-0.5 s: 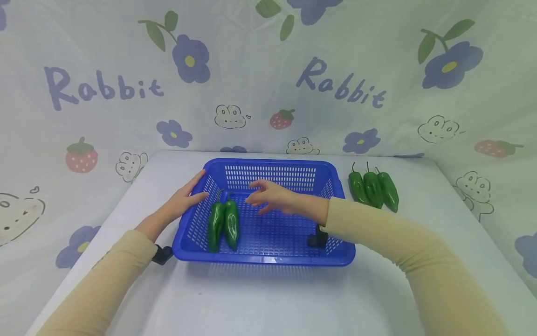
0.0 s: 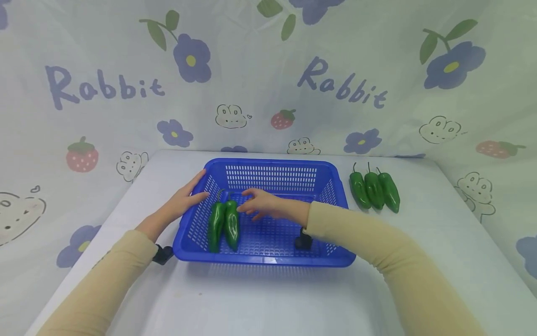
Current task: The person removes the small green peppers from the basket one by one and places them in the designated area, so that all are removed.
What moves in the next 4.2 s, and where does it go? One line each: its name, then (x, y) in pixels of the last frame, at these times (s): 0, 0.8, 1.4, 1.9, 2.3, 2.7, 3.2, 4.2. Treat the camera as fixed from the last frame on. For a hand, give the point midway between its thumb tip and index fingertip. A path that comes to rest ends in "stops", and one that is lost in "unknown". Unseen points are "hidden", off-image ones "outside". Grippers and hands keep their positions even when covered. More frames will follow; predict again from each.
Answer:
small green pepper: (232, 224) (232, 225) (234, 225) (240, 223) (244, 220) (252, 217) (267, 212) (309, 204)
right hand: (230, 204) (219, 209) (220, 210) (222, 212) (228, 208) (237, 205) (249, 198) (297, 186)

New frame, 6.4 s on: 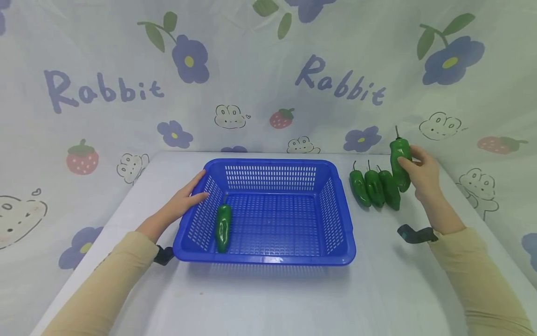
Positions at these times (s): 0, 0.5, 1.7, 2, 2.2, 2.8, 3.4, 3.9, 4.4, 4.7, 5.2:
small green pepper: (401, 164) (409, 171) (403, 189) stops
right hand: (400, 150) (408, 157) (402, 178) (402, 178) (403, 178) (407, 164) (386, 146) (347, 138) (308, 143) (283, 157) (246, 176)

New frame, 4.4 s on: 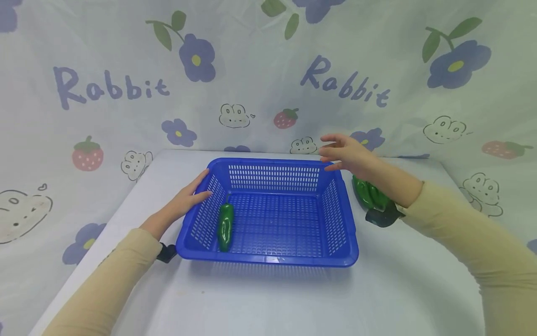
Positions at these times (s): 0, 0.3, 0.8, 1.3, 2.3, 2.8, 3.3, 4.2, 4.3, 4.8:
small green pepper: (226, 227) (226, 227) (226, 227) (226, 227) (223, 226) (222, 226) (224, 223) (257, 216) (260, 215) (276, 206)
right hand: (312, 144) (287, 157) (250, 176) (230, 193) (215, 213) (211, 213) (213, 210) (245, 199) (249, 198) (265, 187)

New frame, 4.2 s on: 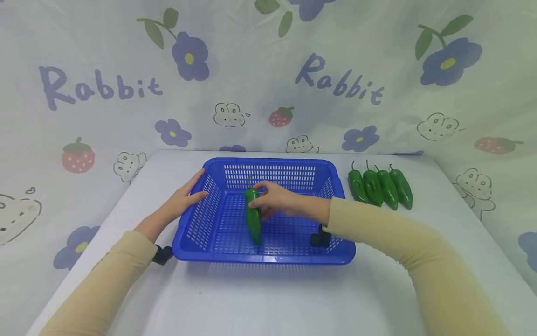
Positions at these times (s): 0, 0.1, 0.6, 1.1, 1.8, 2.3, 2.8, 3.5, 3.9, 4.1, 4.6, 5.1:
small green pepper: (253, 216) (257, 215) (272, 205) (288, 192) (330, 177) (374, 164) (410, 151) (426, 159) (428, 166) (426, 173) (420, 183) (415, 186)
right hand: (241, 199) (245, 198) (261, 187) (278, 169) (327, 153) (375, 143) (411, 129) (428, 139) (429, 147) (424, 155) (414, 168) (410, 174)

